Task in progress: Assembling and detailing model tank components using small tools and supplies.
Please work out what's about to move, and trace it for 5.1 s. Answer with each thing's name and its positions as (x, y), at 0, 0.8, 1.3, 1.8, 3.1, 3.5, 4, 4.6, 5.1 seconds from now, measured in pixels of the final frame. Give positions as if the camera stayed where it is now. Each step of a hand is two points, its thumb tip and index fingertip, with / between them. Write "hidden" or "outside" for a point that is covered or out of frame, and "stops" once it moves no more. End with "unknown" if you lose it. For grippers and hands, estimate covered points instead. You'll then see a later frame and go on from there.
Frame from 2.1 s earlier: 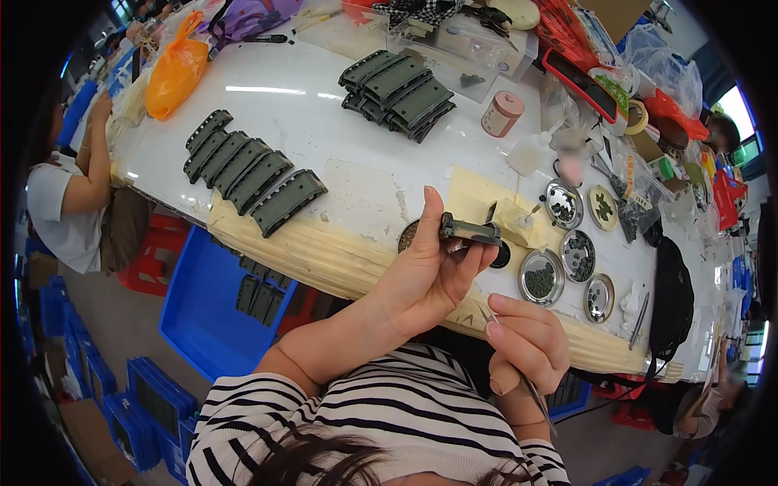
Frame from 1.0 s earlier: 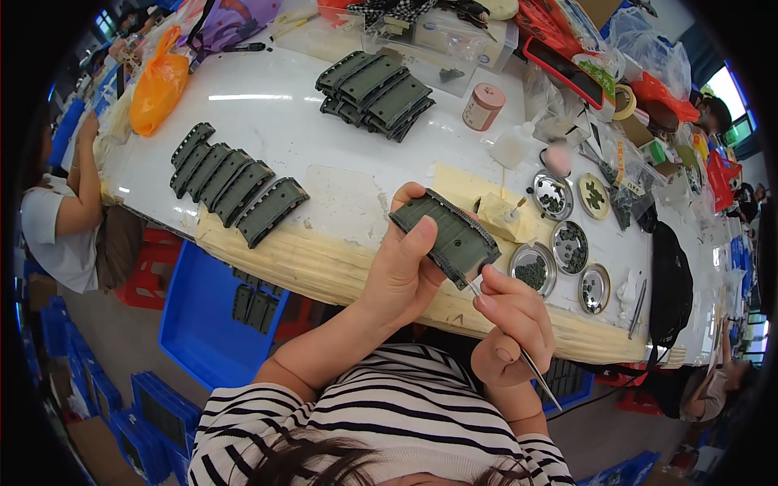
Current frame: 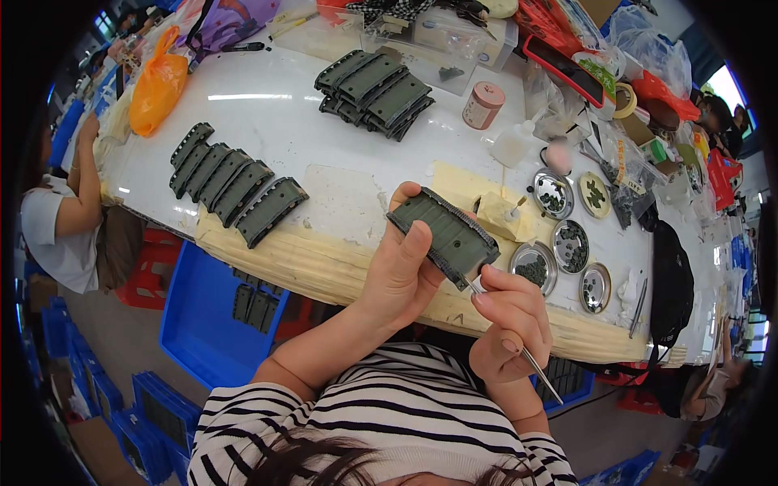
green model tank hull: (446, 236) (449, 243) (446, 245) (445, 244) (454, 219) (452, 217) (455, 227) (454, 235) (451, 240)
metal tweezers: (518, 344) (503, 370) (499, 368) (492, 361) (506, 365) (502, 363) (522, 330) (521, 332) (521, 336)
left hand: (410, 217)/(424, 184) (405, 235)/(433, 180) (414, 252)/(431, 179) (410, 249)/(425, 180) (400, 188)/(464, 212) (401, 185)/(463, 208) (402, 191)/(462, 210) (392, 197)/(446, 213) (387, 201)/(438, 214)
right hand: (491, 335)/(480, 295) (462, 381)/(473, 320) (455, 370)/(468, 326) (453, 377)/(464, 323) (464, 343)/(480, 329) (458, 371)/(477, 316) (468, 310)/(490, 268) (465, 315)/(487, 269) (463, 320)/(484, 278)

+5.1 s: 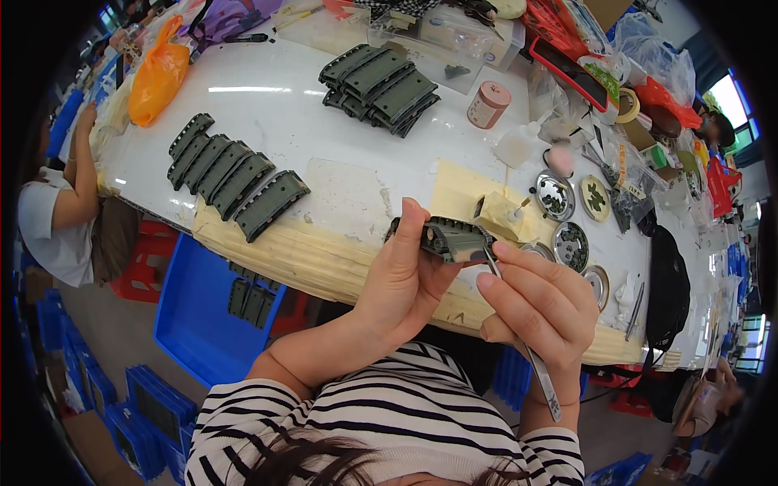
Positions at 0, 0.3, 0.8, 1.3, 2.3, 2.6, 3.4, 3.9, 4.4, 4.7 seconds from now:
green model tank hull: (455, 239) (451, 238) (445, 220) (471, 289) (474, 304) (472, 297) (464, 286) (461, 281) (471, 294) (469, 294)
metal tweezers: (525, 337) (520, 335) (557, 331) (548, 318) (575, 251) (565, 249) (563, 259) (582, 271) (505, 355) (523, 354)
left hand: (391, 198)/(442, 213) (392, 202)/(447, 208) (392, 188)/(454, 219) (411, 277)/(432, 214) (477, 323)/(486, 265) (478, 309)/(478, 236) (475, 298)/(479, 301) (476, 298)/(478, 300) (484, 300)/(478, 307) (481, 291)/(487, 299)
right hand: (467, 320)/(489, 279) (464, 316)/(486, 276) (497, 342)/(522, 290) (474, 326)/(536, 305) (571, 255)/(568, 242) (568, 254)/(567, 243) (568, 255)/(567, 246) (565, 263)/(573, 254) (500, 319)/(505, 299) (493, 305)/(503, 293)

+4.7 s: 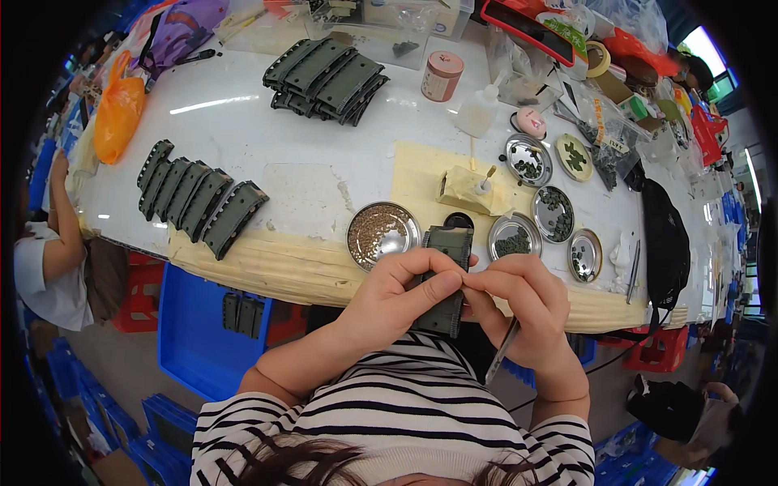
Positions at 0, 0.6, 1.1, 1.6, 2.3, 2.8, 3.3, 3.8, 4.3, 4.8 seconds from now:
green model tank hull: (442, 279) (449, 284) (447, 286) (447, 295) (441, 283) (439, 280) (444, 288) (437, 282) (444, 288) (450, 287)
metal tweezers: (507, 338) (509, 327) (500, 327) (524, 328) (606, 257) (592, 250) (528, 333) (496, 349) (515, 335) (485, 343)
left hand: (453, 275)/(463, 282) (447, 297)/(420, 203) (446, 301)/(443, 223) (453, 310)/(456, 232) (447, 292)/(448, 223) (445, 288)/(442, 219) (456, 290)/(463, 297) (445, 278)/(453, 282) (450, 295)/(433, 220) (445, 301)/(457, 230)
right hand: (469, 288)/(475, 275) (490, 262)/(498, 250) (496, 277)/(491, 250) (498, 279)/(495, 260) (592, 249)/(597, 246) (591, 253)/(594, 247) (515, 278)/(519, 267) (472, 297)/(470, 277) (478, 279)/(491, 264) (476, 289)/(481, 268)

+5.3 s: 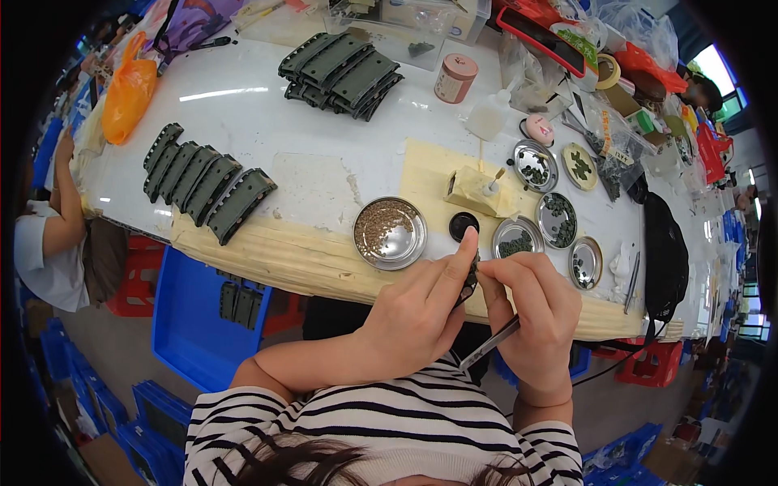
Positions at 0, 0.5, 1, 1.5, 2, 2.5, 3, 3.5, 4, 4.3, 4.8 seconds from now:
green model tank hull: (466, 282) (467, 278) (467, 281) (441, 279) (411, 269) (417, 279) (422, 283) (423, 283) (419, 281) (433, 269) (426, 277)
metal tweezers: (496, 338) (494, 348) (527, 343) (562, 318) (526, 206) (584, 256) (557, 259) (556, 259) (578, 240) (537, 221) (563, 276)
thin glue applicator needle: (497, 177) (497, 177) (497, 177) (497, 177) (504, 178) (516, 196) (487, 224) (487, 224) (522, 199) (507, 182) (494, 247)
left hand: (451, 301)/(471, 229) (448, 301)/(471, 227) (457, 302)/(474, 233) (438, 293)/(458, 251) (402, 253)/(438, 234) (401, 234)/(453, 243) (409, 236)/(463, 249) (407, 237)/(464, 249) (406, 238)/(462, 243) (415, 242)/(450, 225) (446, 293)/(440, 239)
right hand: (485, 281)/(492, 263) (473, 293)/(486, 263) (477, 298)/(502, 270) (523, 258)/(535, 250) (510, 183)/(516, 171) (541, 195)/(539, 191) (509, 217)/(499, 212) (511, 213)/(499, 214) (541, 193)/(532, 190) (515, 183)/(522, 179) (523, 237)/(513, 223)

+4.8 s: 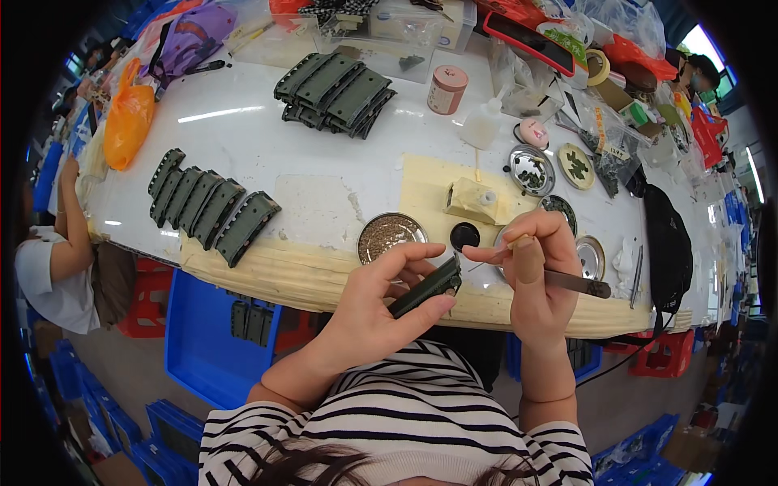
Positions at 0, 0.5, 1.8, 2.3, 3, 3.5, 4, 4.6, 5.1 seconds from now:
green model tank hull: (428, 289) (427, 291) (428, 268) (442, 281) (295, 248) (263, 223) hidden hidden (249, 196)
metal tweezers: (559, 279) (550, 282) (515, 224) (549, 363) (559, 324) (550, 320) (557, 326) (550, 323) (549, 325)
thin glue applicator needle: (489, 258) (484, 258) (493, 186) stops
green model tank hull: (326, 79) (326, 79) (326, 79) (326, 79) (326, 79) (326, 79) (326, 79) (329, 82) (314, 60)
left hand: (449, 303)/(440, 251) (449, 306)/(440, 252) (396, 266)/(440, 239) (410, 292)/(445, 264) (323, 272)/(298, 217) (272, 235)/(253, 206) (320, 113)/(300, 99) (338, 81)/(319, 62) (320, 62)/(306, 36)
right hand: (518, 245)/(508, 232) (503, 248)/(497, 240) (502, 196)/(506, 178) (525, 315)/(505, 279) (636, 380)/(540, 304) (622, 356)/(530, 299) (622, 362)/(531, 305) (610, 353)/(523, 304) (609, 354)/(522, 307)

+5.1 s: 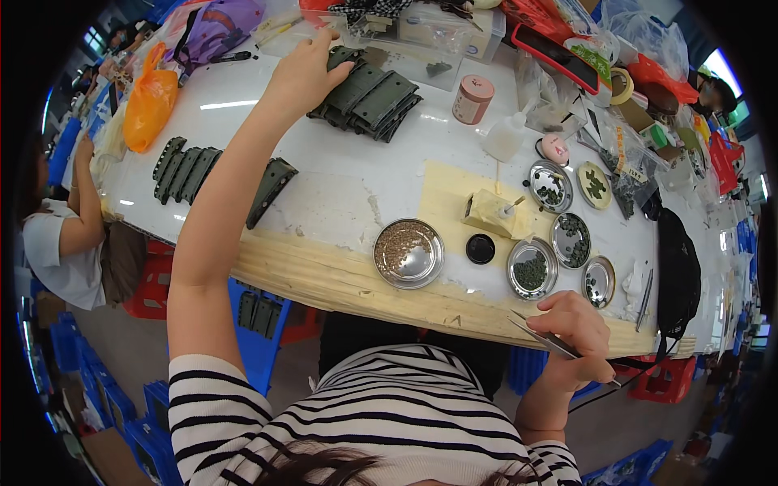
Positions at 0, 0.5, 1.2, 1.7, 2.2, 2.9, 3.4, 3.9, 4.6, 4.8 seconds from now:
metal tweezers: (557, 344) (557, 345) (558, 347) (556, 347) (570, 320) (572, 287) (559, 281) (579, 292) (550, 308) (550, 309)
green model tank hull: (340, 58) (337, 52) (325, 44) (356, 185) (413, 307) (436, 341) (398, 330) (452, 319) (465, 335) (465, 335)
green model tank hull: (336, 67) (334, 60) (330, 54) (376, 188) (369, 191) stops
left hand: (346, 60)/(334, 33) (346, 65)/(331, 34) (330, 60)/(326, 10) (367, 210)/(397, 144) (421, 348)/(440, 276) (424, 384)/(456, 318) (392, 338)/(396, 305) (447, 284)/(466, 285) (462, 272)/(472, 305) (461, 274)/(471, 305)
right hand: (612, 378)/(532, 323) (603, 361)/(531, 324) (600, 360)/(532, 326) (609, 388)/(532, 327) (547, 304)/(542, 284) (545, 275)/(539, 272) (527, 267)/(531, 263) (547, 278)/(530, 273) (536, 302)/(495, 296) (533, 304)/(496, 296)

